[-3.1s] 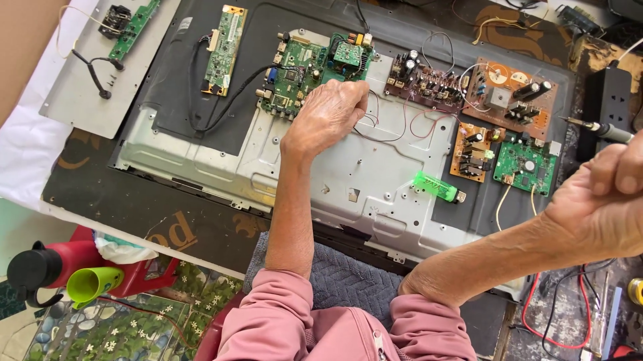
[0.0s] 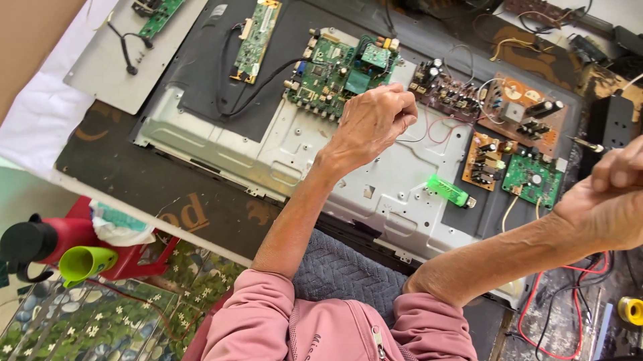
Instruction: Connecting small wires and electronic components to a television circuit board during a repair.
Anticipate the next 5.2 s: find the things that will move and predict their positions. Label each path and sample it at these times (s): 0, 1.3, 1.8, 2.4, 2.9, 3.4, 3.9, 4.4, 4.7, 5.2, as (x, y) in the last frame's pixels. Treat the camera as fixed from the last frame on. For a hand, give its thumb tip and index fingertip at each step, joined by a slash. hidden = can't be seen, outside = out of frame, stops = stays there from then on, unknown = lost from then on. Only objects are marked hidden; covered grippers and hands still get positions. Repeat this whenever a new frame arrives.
thin red-brown wire: hidden (393, 123) (394, 106) (411, 111) (426, 120) (426, 131) (438, 124) (420, 112) (416, 111) (427, 108)
left hand: (407, 119)/(402, 124) (391, 114)/(386, 124) (388, 102)/(387, 102) (402, 110)/(415, 112) (407, 112)/(422, 118) (421, 120)/(436, 134) (437, 110)/(456, 108) (412, 117)/(444, 83) (391, 106)/(412, 106) (423, 109)/(419, 110)
right hand: outside/(633, 169) (639, 150)/(606, 168) (633, 137)/(608, 136) (499, 112)/(494, 111) (487, 122)/(477, 117) (488, 122)/(478, 121) (483, 125)/(472, 121) (427, 125)/(428, 108) (434, 124)/(432, 127) (434, 115)/(434, 117)

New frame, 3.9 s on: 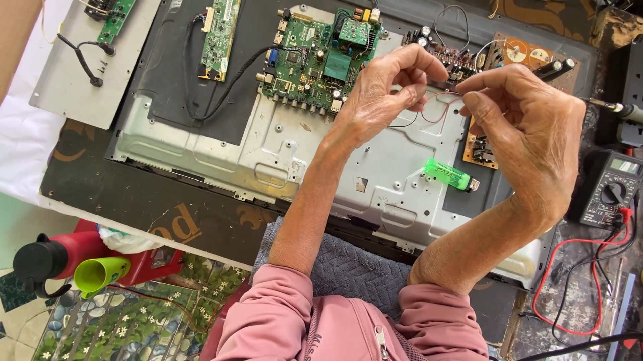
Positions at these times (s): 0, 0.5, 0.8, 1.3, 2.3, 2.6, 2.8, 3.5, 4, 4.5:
thin red-brown wire: (422, 100) (400, 89) (398, 87) (409, 83) (412, 77) stops
left hand: (420, 84)/(441, 79) (392, 96)/(422, 54) (369, 85)/(392, 82) (405, 85)/(400, 87) (406, 78)/(407, 78) (407, 75)/(403, 78) (407, 73)/(404, 77) (411, 66)/(402, 80) stops
right hand: (473, 96)/(460, 93) (411, 102)/(410, 83) (420, 100)/(418, 104) (418, 90)/(418, 93) (418, 76)/(420, 75) (417, 76)/(419, 79) (419, 76)/(419, 77) (413, 80)/(414, 78) (414, 73)/(415, 69) (414, 73)/(416, 71)

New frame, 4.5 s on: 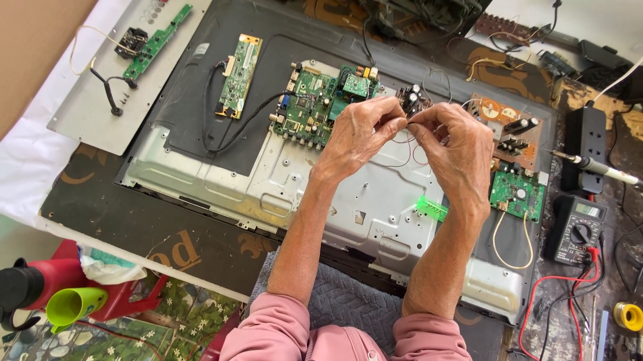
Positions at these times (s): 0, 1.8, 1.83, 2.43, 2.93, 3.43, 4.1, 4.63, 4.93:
left hand: (407, 119)/(400, 126) (401, 120)/(405, 116) (402, 120)/(405, 116) (404, 120)/(405, 117) (406, 120)/(401, 126) (393, 121)/(393, 125) (395, 121)/(392, 127) (394, 123)/(390, 126) (398, 118)/(391, 124)

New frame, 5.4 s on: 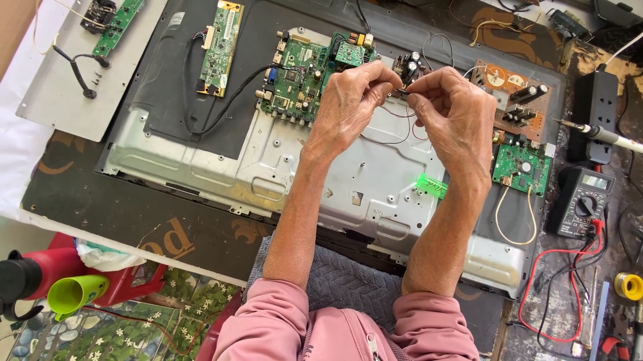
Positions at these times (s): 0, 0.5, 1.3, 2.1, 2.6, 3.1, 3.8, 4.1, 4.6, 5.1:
thin red-brown wire: (400, 93) (392, 96) (393, 100) (425, 97) (392, 102) (390, 103) (408, 91) (405, 89) (408, 91) (413, 88)
left hand: (386, 86)/(397, 86) (356, 53)/(364, 55) (355, 63)/(366, 62) (438, 110)/(431, 106) (382, 317)/(447, 300) (429, 257)/(460, 235) (396, 88)/(404, 83) (398, 91)/(406, 82) (403, 95)/(406, 88) (407, 84)/(409, 85)
right hand: (419, 98)/(410, 97) (427, 94)/(420, 92) (444, 91)/(428, 75) (433, 94)/(432, 91) (437, 102)/(425, 85) (434, 100)/(423, 84) (416, 100)/(412, 88) (415, 101)/(414, 89) (413, 98)/(415, 91) (416, 90)/(418, 84)

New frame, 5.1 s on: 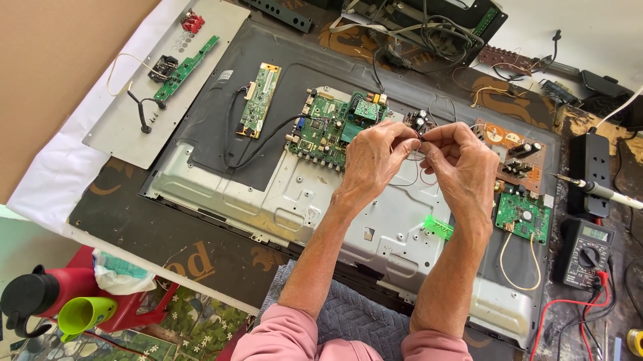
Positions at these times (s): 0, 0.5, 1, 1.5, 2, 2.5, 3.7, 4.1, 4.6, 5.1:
left hand: (414, 140)/(416, 141) (408, 141)/(407, 143) (405, 145)/(405, 147) (401, 145)/(402, 149) (403, 144)/(402, 146) (402, 146)/(401, 147) (404, 139)/(409, 127) (406, 138)/(408, 140) (403, 138)/(405, 141) (407, 137)/(412, 138)
right hand: (422, 146)/(424, 141) (412, 148)/(416, 140) (412, 149)/(415, 140) (414, 151)/(414, 143) (413, 149)/(414, 141) (408, 149)/(413, 144) (412, 141)/(410, 141) (409, 147)/(410, 144) (412, 143)/(412, 143) (413, 142)/(413, 143)

